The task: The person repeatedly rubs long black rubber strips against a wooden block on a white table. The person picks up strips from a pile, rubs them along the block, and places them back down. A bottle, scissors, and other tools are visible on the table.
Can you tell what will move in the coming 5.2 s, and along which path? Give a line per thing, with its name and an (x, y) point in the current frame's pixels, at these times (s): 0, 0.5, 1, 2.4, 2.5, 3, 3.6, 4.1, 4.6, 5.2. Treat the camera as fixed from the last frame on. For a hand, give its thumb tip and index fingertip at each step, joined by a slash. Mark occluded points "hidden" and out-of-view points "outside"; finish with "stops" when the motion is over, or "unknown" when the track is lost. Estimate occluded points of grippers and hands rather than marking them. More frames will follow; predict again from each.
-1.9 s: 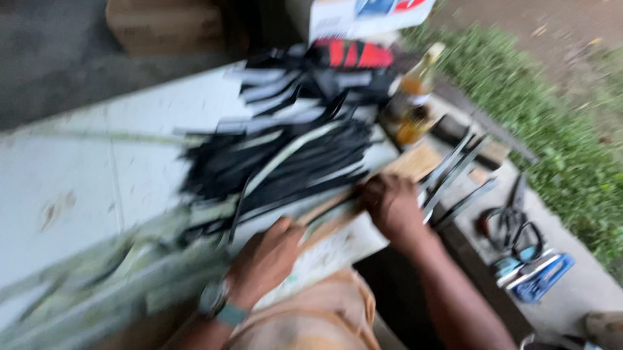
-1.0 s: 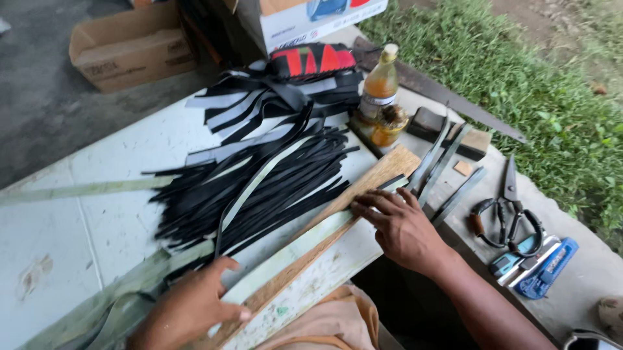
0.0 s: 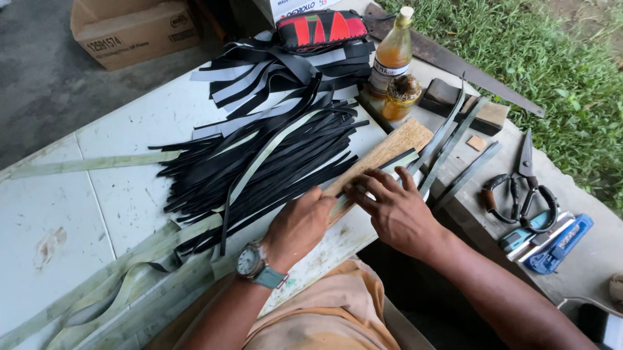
left hand: (327, 207)/(332, 202) (312, 221)/(314, 218) (300, 233)/(306, 226) (267, 260)/(275, 249) (263, 267)/(271, 254) (256, 273)/(263, 258) (237, 289)/(246, 272) (227, 299)/(234, 281) (221, 306)/(229, 287) (226, 327)/(221, 292)
right hand: (378, 215)/(346, 187) (361, 226)/(331, 201) (350, 237)/(321, 212) (322, 255)/(292, 232) (322, 256)/(290, 231) (312, 266)/(279, 241) (294, 277)/(258, 253) (285, 280)/(248, 260) (276, 289)/(240, 268) (265, 299)/(237, 272)

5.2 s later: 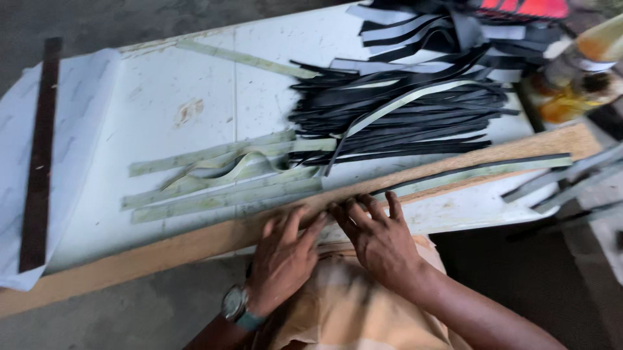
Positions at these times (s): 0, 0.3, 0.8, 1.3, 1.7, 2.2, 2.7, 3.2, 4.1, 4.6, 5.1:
pale green and black rubber strip: (440, 181) (433, 184) (421, 192) (427, 189) (422, 77) (391, 62) stops
pale green and black rubber strip: (247, 60) (247, 60) (247, 60) (247, 60) (247, 60) (247, 60) (236, 36) (386, 148) (387, 186) (396, 180) (401, 179)
left hand: (313, 245)/(322, 214) (307, 253)/(316, 219) (310, 244)/(310, 225) (322, 224)/(322, 219) (296, 109)/(300, 101) (280, 80)/(292, 74) (242, 43)/(239, 36) (353, 150)/(344, 98) (280, 209)/(279, 199) (504, 158)/(505, 147) (496, 156)/(490, 160)
right hand: (353, 238)/(338, 204) (429, 220)/(408, 185) (564, 201)/(552, 158) (556, 173)/(557, 164) (592, 40)/(582, 24) (469, 120)/(468, 117) (456, 146)/(471, 129) (397, 162)/(355, 147) (505, 153)/(501, 147) (520, 151)/(508, 142) (524, 150)/(517, 146)

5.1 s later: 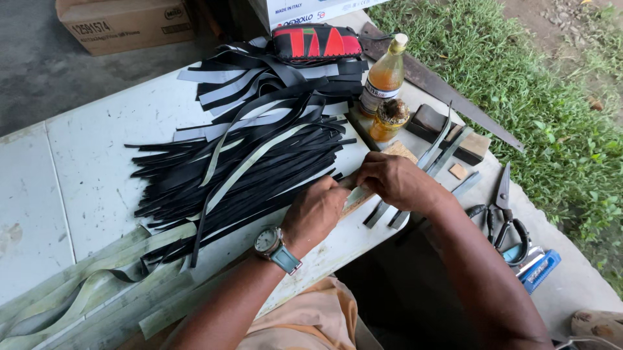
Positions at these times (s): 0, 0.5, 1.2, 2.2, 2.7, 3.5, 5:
pale green and black rubber strip: (263, 253) (263, 254) (259, 266) (247, 270) (245, 275) (248, 281) (268, 269)
left hand: (345, 198)/(344, 200) (337, 199)/(340, 200) (327, 215)/(327, 217) (299, 244)/(305, 236) (293, 248)/(294, 235) (281, 262)/(288, 250) (249, 280)/(259, 270)
right hand: (365, 185)/(360, 183) (370, 195)/(358, 186) (371, 230)/(346, 197) (352, 249)/(321, 217) (337, 259)/(304, 229) (335, 267)/(302, 234) (366, 214)/(352, 201)

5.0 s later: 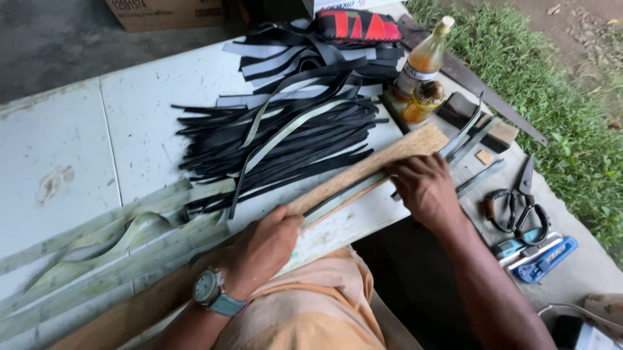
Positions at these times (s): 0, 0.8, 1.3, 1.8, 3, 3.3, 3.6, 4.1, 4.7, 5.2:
pale green and black rubber strip: (316, 213) (344, 191) (338, 192) (335, 197) (340, 196) (337, 208) (336, 208) (337, 206) (336, 203) (338, 201)
left hand: (290, 230)/(299, 222) (336, 199)/(340, 196) (331, 204)/(332, 204) (316, 209)/(313, 194) (312, 222)/(310, 221) (293, 226)/(301, 213) (288, 228)/(293, 225) (280, 237)/(285, 230) (264, 247)/(272, 228) (254, 256)/(260, 243)
right hand: (398, 183)/(387, 170) (385, 207)/(359, 176) (369, 217)/(346, 184) (364, 217)/(344, 185) (353, 234)/(327, 201) (346, 236)/(324, 203) (338, 238)/(318, 209) (327, 241)/(310, 212) (312, 245)/(288, 217) (302, 251)/(275, 225)

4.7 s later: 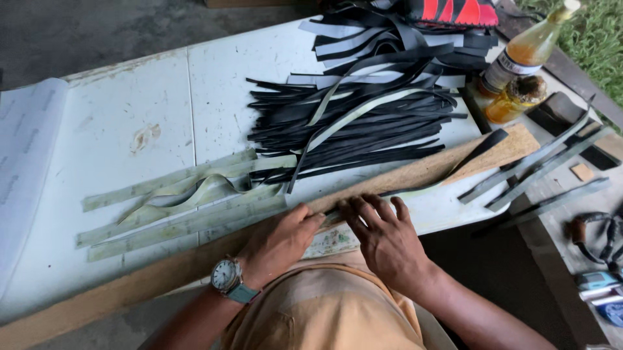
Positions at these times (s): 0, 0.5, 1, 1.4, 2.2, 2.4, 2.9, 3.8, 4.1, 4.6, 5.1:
pale green and black rubber strip: (397, 193) (401, 192) (406, 190) (405, 195) (362, 166) (349, 104) (389, 86) stops
pale green and black rubber strip: (169, 180) (169, 180) (169, 180) (169, 180) (169, 180) (169, 180) (169, 180) (209, 130) (230, 118) (346, 205) (357, 196)
left hand: (315, 227)/(324, 210) (304, 235)/(311, 223) (297, 248)/(302, 220) (303, 251)/(304, 224) (257, 187)/(255, 182) (267, 130)/(264, 126) (234, 145)/(232, 134) (222, 136)/(215, 118) (210, 140)/(214, 146) (274, 232)/(271, 226) (441, 159)/(441, 153)
right hand: (362, 234)/(342, 202) (352, 238)/(328, 208) (346, 245)/(320, 214) (410, 225)/(388, 193) (476, 157)/(467, 146) (441, 75)/(438, 69) (378, 134)/(385, 133) (231, 128)/(228, 126) (307, 73)/(303, 67) (460, 162)/(455, 153) (475, 155)/(463, 146)

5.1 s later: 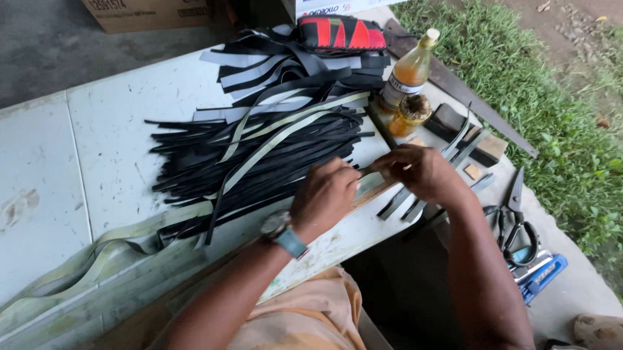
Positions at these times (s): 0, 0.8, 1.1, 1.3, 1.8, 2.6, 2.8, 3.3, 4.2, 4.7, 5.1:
pale green and black rubber strip: (282, 233) (295, 233) (291, 234) (292, 235) (286, 237) (280, 237) (281, 238) (280, 239) (275, 240) (273, 242) (280, 253)
left hand: (358, 183)/(358, 177) (364, 188)/(370, 189) (365, 189)/(361, 193) (358, 193)/(357, 193) (343, 200)/(343, 201) (323, 215)/(325, 213) (319, 219)/(321, 218) (306, 231)/(309, 229) (283, 246)/(289, 239) (271, 253)/(281, 240) (273, 246)/(274, 234)
right hand: (391, 172)/(380, 164) (385, 180)/(379, 176) (405, 187)/(384, 166) (396, 200)/(376, 174) (384, 212)/(363, 182) (369, 224)/(344, 196) (366, 226)/(341, 196) (356, 236)/(329, 204) (336, 253)/(309, 219) (342, 239)/(322, 213) (367, 212)/(342, 200)

